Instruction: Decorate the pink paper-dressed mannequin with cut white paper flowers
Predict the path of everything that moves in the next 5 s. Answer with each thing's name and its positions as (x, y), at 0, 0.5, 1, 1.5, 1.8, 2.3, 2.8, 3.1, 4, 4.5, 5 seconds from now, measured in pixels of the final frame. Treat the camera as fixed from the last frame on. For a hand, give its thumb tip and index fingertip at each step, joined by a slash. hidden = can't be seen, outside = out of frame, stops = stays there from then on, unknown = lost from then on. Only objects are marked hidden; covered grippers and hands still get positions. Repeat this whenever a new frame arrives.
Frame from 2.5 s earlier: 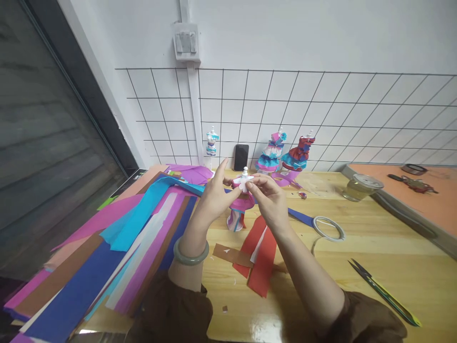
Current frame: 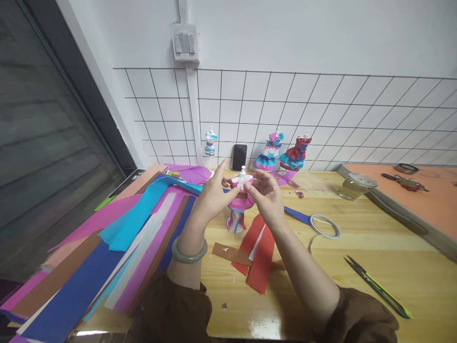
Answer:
pink paper-dressed mannequin: (239, 202) (239, 202) (236, 198) (234, 192) (231, 194) (228, 198) (230, 200) (230, 201) (229, 199) (228, 199) (231, 191)
left hand: (239, 188)/(229, 159) (238, 192)/(230, 160) (213, 177)/(202, 155) (205, 173)/(197, 158) (206, 174)/(199, 159) (227, 185)/(217, 159) (239, 186)/(225, 157) (238, 187)/(226, 157) (213, 176)/(202, 160) (213, 175)/(203, 159) (216, 186)/(209, 164)
right hand: (248, 186)/(255, 172) (244, 169)/(242, 169) (239, 166)/(237, 169) (244, 158)/(240, 156) (241, 161)/(236, 158) (236, 168)/(232, 165) (236, 170)/(232, 167) (235, 169)/(231, 165) (235, 167)/(232, 164) (233, 164)/(232, 163) (238, 150)/(240, 152)

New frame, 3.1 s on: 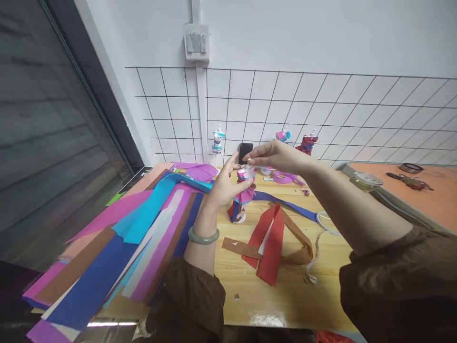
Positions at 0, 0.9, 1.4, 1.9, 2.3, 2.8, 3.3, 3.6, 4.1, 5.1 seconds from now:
pink paper-dressed mannequin: (243, 194) (243, 193) (242, 193) (244, 185) (249, 180) (247, 182) (250, 179) (254, 172) (248, 156) (239, 157)
left hand: (252, 181)/(239, 153) (225, 172)/(214, 156) (225, 170)/(215, 155) (228, 182)/(220, 160) (245, 198)/(235, 169) (245, 198)/(238, 170) (235, 195)/(224, 168) (232, 193)/(222, 171) (225, 190)/(217, 174) (222, 192)/(219, 185)
right hand: (249, 164)/(244, 161) (249, 162)/(244, 159) (247, 159)/(244, 159) (253, 146)/(253, 149) (261, 137)/(263, 141) (260, 136)/(261, 141) (263, 135)/(264, 139) (269, 128)/(270, 132) (262, 122)/(261, 124) (242, 131)/(242, 132)

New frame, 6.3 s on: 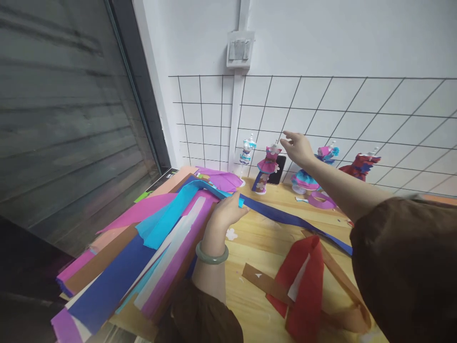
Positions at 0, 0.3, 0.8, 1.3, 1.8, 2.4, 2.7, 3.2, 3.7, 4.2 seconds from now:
red paper strip: (306, 279) (306, 279) (306, 279) (306, 279) (306, 279) (306, 279) (307, 259) (306, 256) (301, 261) (289, 257)
brown paper strip: (351, 319) (351, 319) (351, 319) (351, 319) (351, 319) (374, 320) (362, 311) (338, 316) (286, 317) (250, 290)
short white paper strip: (298, 280) (298, 280) (298, 280) (298, 280) (298, 280) (298, 280) (310, 263) (302, 258) (289, 267) (273, 259)
thin white tape backing strip: (373, 329) (373, 329) (373, 329) (373, 329) (379, 336) outside outside (379, 303) stops
left hand: (249, 209)/(243, 195) (249, 209)/(242, 191) (269, 217)/(260, 198) (292, 237)/(283, 213) (333, 276)/(331, 260) outside/(395, 312) (361, 326)/(380, 304) (336, 323)/(344, 324) (283, 319)/(299, 308) (244, 280)/(250, 268)
right hand: (282, 142)/(283, 134) (295, 171)/(294, 159) (430, 291)/(403, 250) outside outside outside outside outside (360, 341)/(335, 318) (439, 323)/(417, 304)

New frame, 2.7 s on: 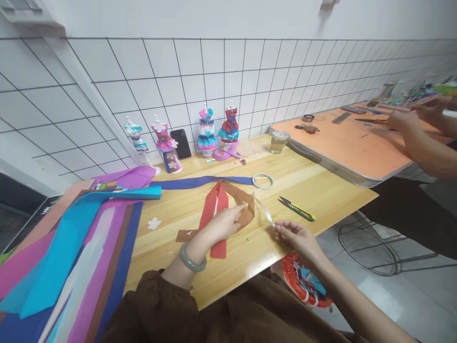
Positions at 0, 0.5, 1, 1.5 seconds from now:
red paper strip: (216, 205) (214, 204) (210, 209) (207, 211)
brown paper strip: (246, 214) (235, 227) (206, 255) (180, 258)
short white paper strip: (216, 207) (210, 207) (203, 219) (196, 221)
thin white tape backing strip: (268, 216) (246, 205) stops
left hand: (239, 225)/(247, 205) (225, 235)/(231, 231) (190, 262)/(204, 244) (159, 259)/(166, 245)
right hand: (276, 227)/(277, 226) (288, 227)/(283, 222) (231, 236)/(220, 234) (273, 195)/(268, 191)

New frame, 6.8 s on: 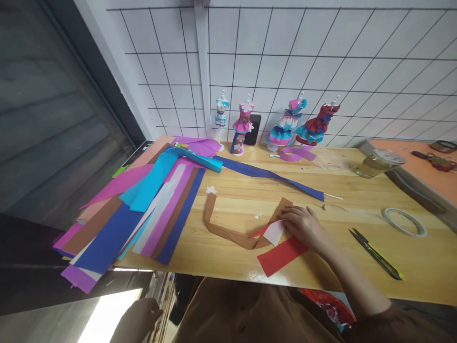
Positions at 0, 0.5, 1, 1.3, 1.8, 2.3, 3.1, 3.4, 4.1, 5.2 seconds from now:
red paper strip: (287, 250) (304, 238) (316, 232) (337, 210) stops
short white paper strip: (275, 232) (287, 211) (292, 209) (292, 211) (283, 226) (265, 214) (269, 235) (267, 236) (283, 241) (219, 196)
left hand: (163, 305)/(156, 319) (207, 216)/(210, 213) (213, 204)/(214, 209) (242, 205)/(242, 198) (263, 222)/(270, 212) (247, 214)/(250, 202) (268, 232)/(263, 217) (268, 234)/(264, 219) (270, 237)/(269, 224) (212, 201)/(208, 190)
right hand: (285, 219)/(279, 219) (304, 213)/(302, 212) (313, 214)/(310, 215) (316, 216)/(311, 215) (307, 226)/(299, 225) (310, 210)/(306, 204) (281, 241)/(271, 235) (279, 236)/(271, 235) (316, 239)/(310, 240) unknown

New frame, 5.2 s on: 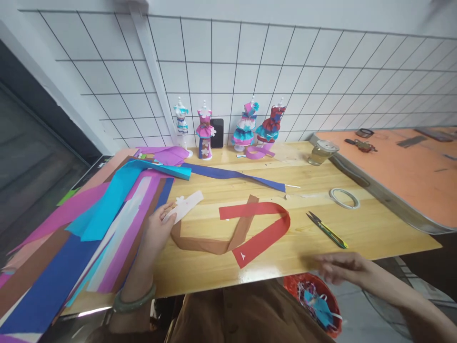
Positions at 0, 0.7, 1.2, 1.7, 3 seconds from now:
red paper strip: (283, 217) (295, 218) (330, 198) (261, 250) (227, 246)
brown paper strip: (211, 246) (211, 246) (224, 250) (230, 251) hidden
short white paper strip: (186, 206) (167, 200) (160, 208) stops
left hand: (177, 213)/(174, 202) (172, 209)/(166, 197) (224, 246)/(226, 252) (251, 282)/(243, 228) (189, 243)/(193, 241)

